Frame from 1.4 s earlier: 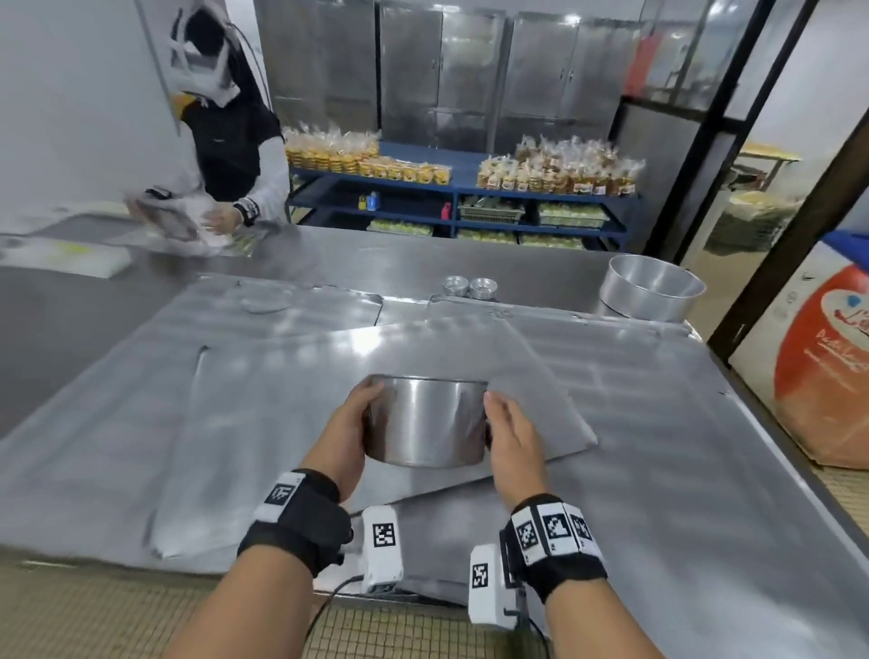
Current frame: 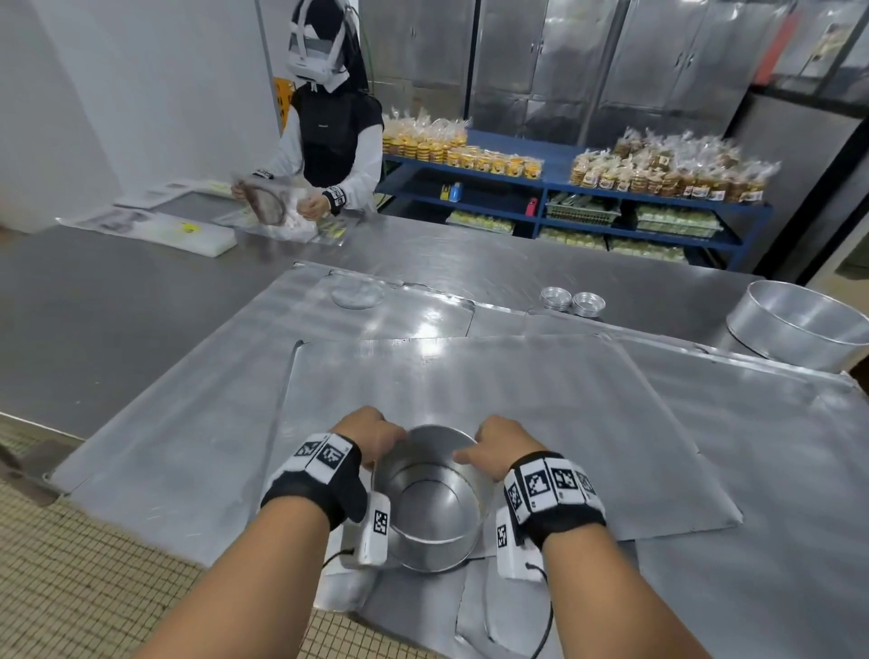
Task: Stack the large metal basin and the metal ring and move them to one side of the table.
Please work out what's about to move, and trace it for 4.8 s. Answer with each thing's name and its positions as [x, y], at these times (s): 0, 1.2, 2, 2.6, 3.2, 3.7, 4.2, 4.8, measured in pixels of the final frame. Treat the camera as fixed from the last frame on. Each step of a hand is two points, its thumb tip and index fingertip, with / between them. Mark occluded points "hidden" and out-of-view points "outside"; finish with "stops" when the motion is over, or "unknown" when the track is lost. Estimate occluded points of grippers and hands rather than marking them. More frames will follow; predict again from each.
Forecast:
small round metal cake ring: [430, 497] hidden hidden [447, 497] [447, 497] [447, 497] [441, 501] [471, 463]
flat round metal disc: [356, 292] [354, 288] [358, 282] [385, 258] [429, 399] [434, 490] [424, 499] [452, 455]
left hand: [407, 435]/[395, 448] [345, 304]/[333, 294] [350, 287]/[335, 284] [373, 258]/[357, 236] [421, 379]/[408, 375] [425, 448]/[427, 451] [419, 425]/[426, 415] [428, 407]/[439, 406]
right hand: [453, 454]/[477, 458] [364, 308]/[375, 304] [368, 290]/[382, 293] [403, 262]/[419, 248] [462, 387]/[464, 367] [461, 457]/[452, 438] [470, 452]/[462, 434] [517, 448]/[507, 435]

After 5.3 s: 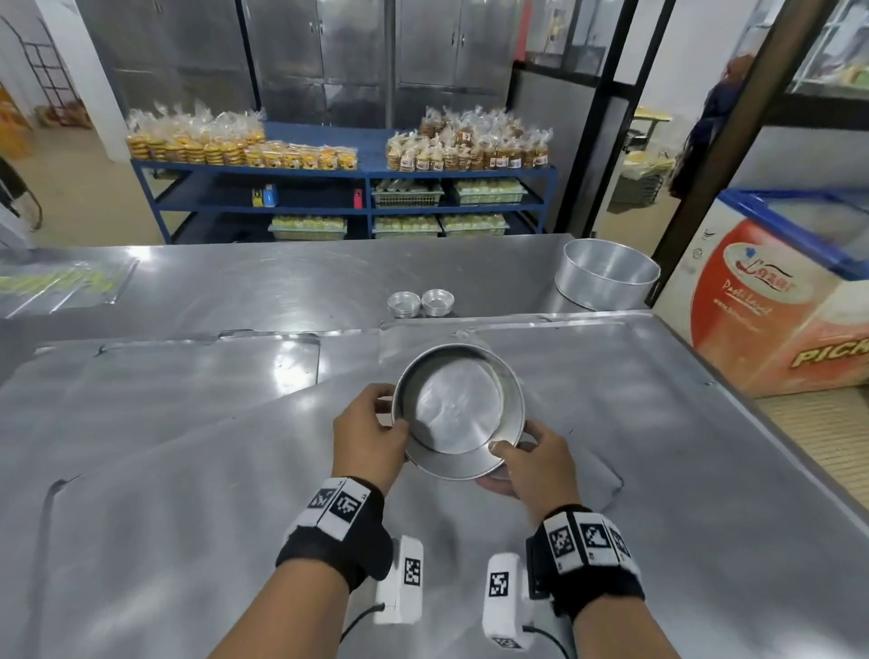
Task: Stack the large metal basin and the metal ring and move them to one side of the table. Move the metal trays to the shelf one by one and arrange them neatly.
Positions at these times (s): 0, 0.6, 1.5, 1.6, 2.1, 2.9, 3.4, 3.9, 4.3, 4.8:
small round metal cake ring: [459, 410] [516, 339] [519, 279] stops
flat round metal disc: [455, 404] [529, 319] [527, 282] [527, 284] [525, 283] hidden hidden hidden hidden hidden
flat rectangular metal baking tray: [319, 482] [319, 482] [319, 482] [319, 482] [319, 482] [319, 482] [330, 527] [316, 555] [333, 578] outside
left hand: [400, 420]/[405, 394] [501, 351]/[492, 324] [510, 291]/[504, 285] [509, 289]/[505, 288] [509, 280]/[510, 282] [427, 449]/[415, 426] outside/[285, 607] outside outside outside
right hand: [493, 451]/[499, 427] [555, 353]/[556, 334] [542, 286]/[545, 292] [540, 281]/[543, 291] [542, 271]/[544, 287] [492, 434]/[502, 439] [356, 654]/[395, 587] outside/[367, 638] outside outside

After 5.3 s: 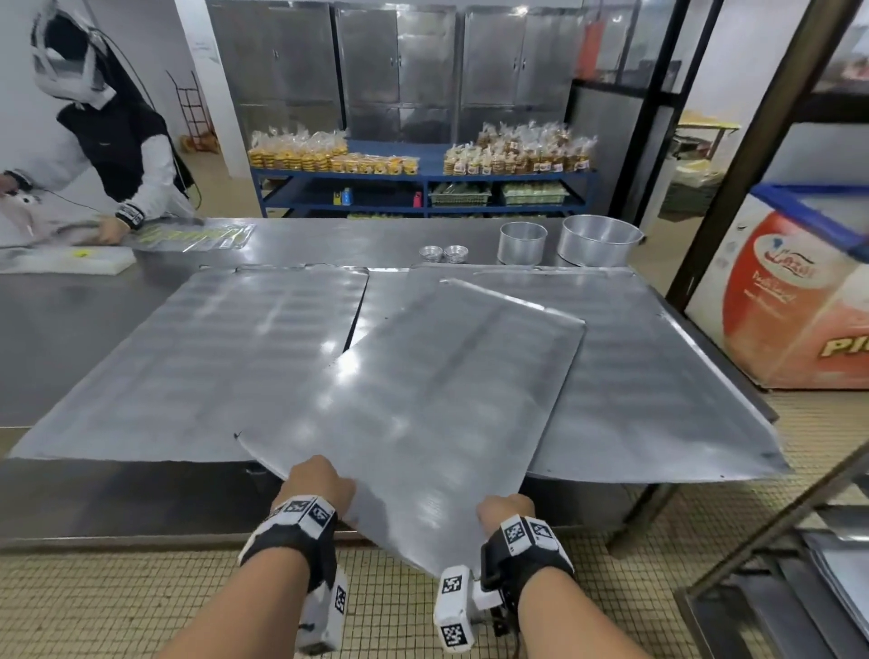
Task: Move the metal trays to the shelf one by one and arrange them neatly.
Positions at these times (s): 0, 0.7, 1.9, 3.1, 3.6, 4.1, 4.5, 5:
flat rectangular metal baking tray: [434, 408] [468, 412] [562, 389] [609, 360] [602, 366] [565, 369] [533, 388] [520, 394]
left hand: [345, 482]/[330, 494] [380, 450]/[320, 444] [498, 428]/[426, 437] [550, 420]/[490, 427] [531, 412]/[501, 429] [473, 402]/[439, 412] [435, 410]/[388, 408] [414, 419]/[384, 423]
right hand: [486, 502]/[492, 507] [558, 507]/[560, 520] [698, 455]/[698, 468] [720, 420]/[724, 426] [729, 419]/[727, 425] [691, 429]/[693, 437] [650, 476]/[657, 481] [618, 482]/[626, 486]

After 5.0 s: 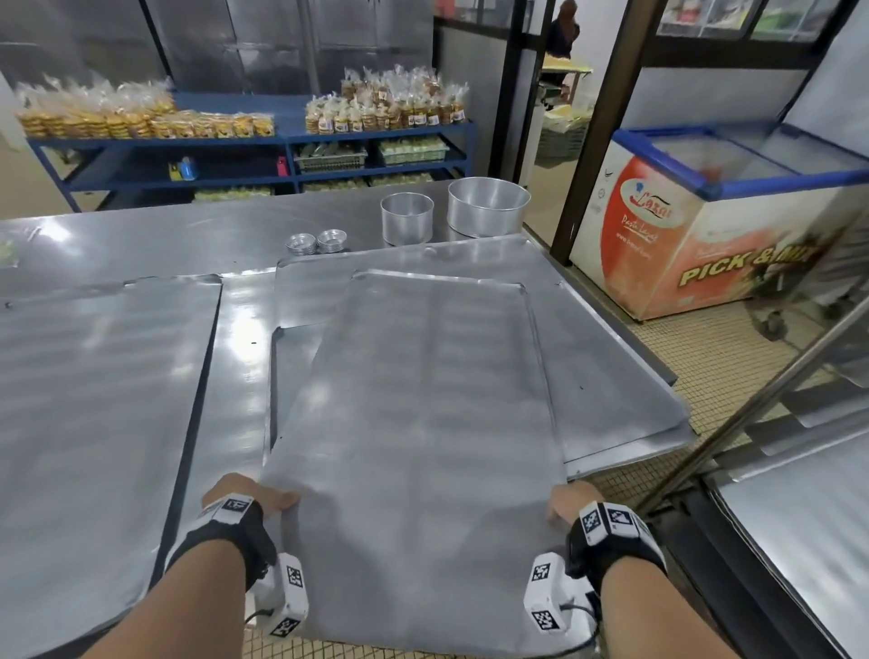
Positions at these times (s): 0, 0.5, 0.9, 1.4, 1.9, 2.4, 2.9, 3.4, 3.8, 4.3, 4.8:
flat rectangular metal baking tray: [432, 428] [437, 434] [420, 438] [393, 477] [396, 513] [405, 521] [397, 507] [397, 502] [394, 489] [397, 482] [493, 494]
left hand: [302, 497]/[261, 513] [304, 480]/[278, 486] [301, 468]/[263, 482] [272, 498]/[233, 505] [260, 548]/[233, 549] [247, 550]/[235, 551] [249, 537]/[234, 543] [250, 524]/[235, 535] [274, 497]/[247, 518] [271, 477]/[247, 489] [370, 445]/[347, 462]
right hand: [553, 507]/[560, 504] [541, 487]/[548, 495] [529, 491]/[553, 508] [516, 556]/[523, 579] [520, 613]/[561, 624] [546, 619]/[574, 638] [537, 609]/[570, 627] [540, 602]/[556, 620] [501, 545]/[570, 577] [505, 565]/[548, 604] [616, 640]/outside

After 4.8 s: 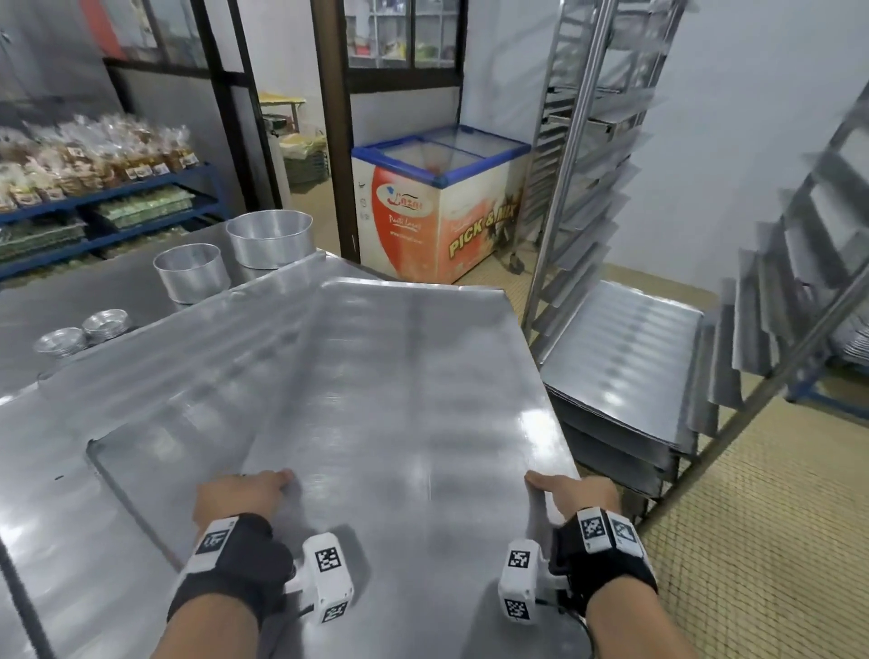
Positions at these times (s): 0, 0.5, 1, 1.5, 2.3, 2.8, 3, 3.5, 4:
flat rectangular metal baking tray: [414, 442] [533, 451] [599, 452] [639, 385] [648, 331] [647, 308] [647, 305] [647, 305] [653, 301]
left hand: [289, 474]/[273, 503] [413, 446]/[393, 455] [470, 443]/[450, 444] [512, 407]/[493, 412] [543, 374]/[529, 380] [553, 345]/[538, 350] [554, 343]/[542, 346] [565, 355]/[533, 345] [566, 424]/[585, 377]
right hand: [531, 473]/[565, 493] [656, 560]/[688, 588] [694, 570]/[747, 623] [720, 499]/[743, 527] [698, 430]/[715, 452] [699, 392]/[718, 413] [702, 390]/[716, 413] [683, 391]/[711, 410] [650, 462]/[666, 413]

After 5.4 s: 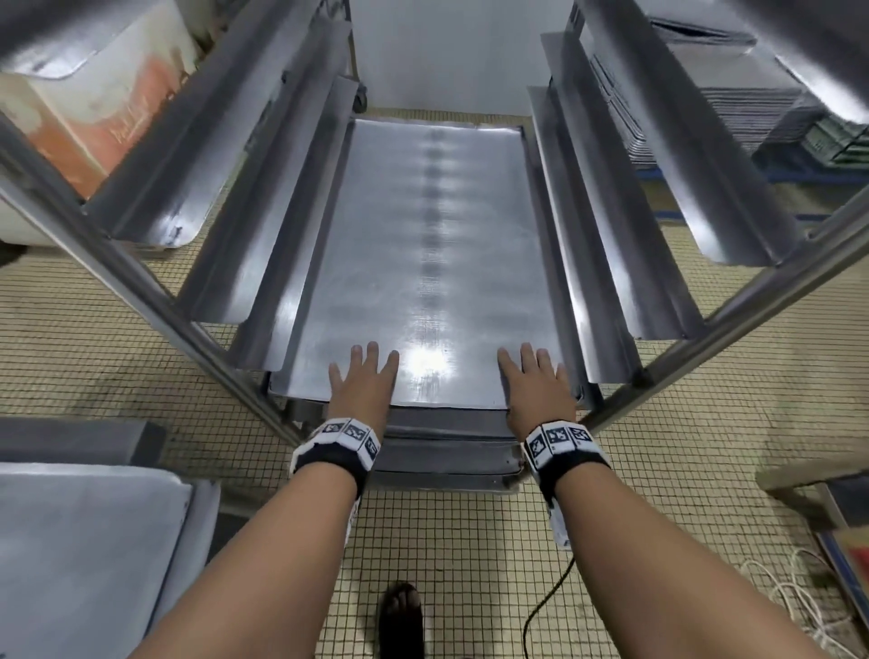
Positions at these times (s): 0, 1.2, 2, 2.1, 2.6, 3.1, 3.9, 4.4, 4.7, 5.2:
flat rectangular metal baking tray: [433, 251] [346, 282] stops
flat rectangular metal baking tray: [82, 564] outside [28, 628] [7, 645] outside outside outside [144, 648] [182, 623] outside
left hand: [362, 405]/[391, 347] outside outside outside unknown
right hand: [520, 408]/[504, 347] outside outside outside outside outside outside outside outside outside

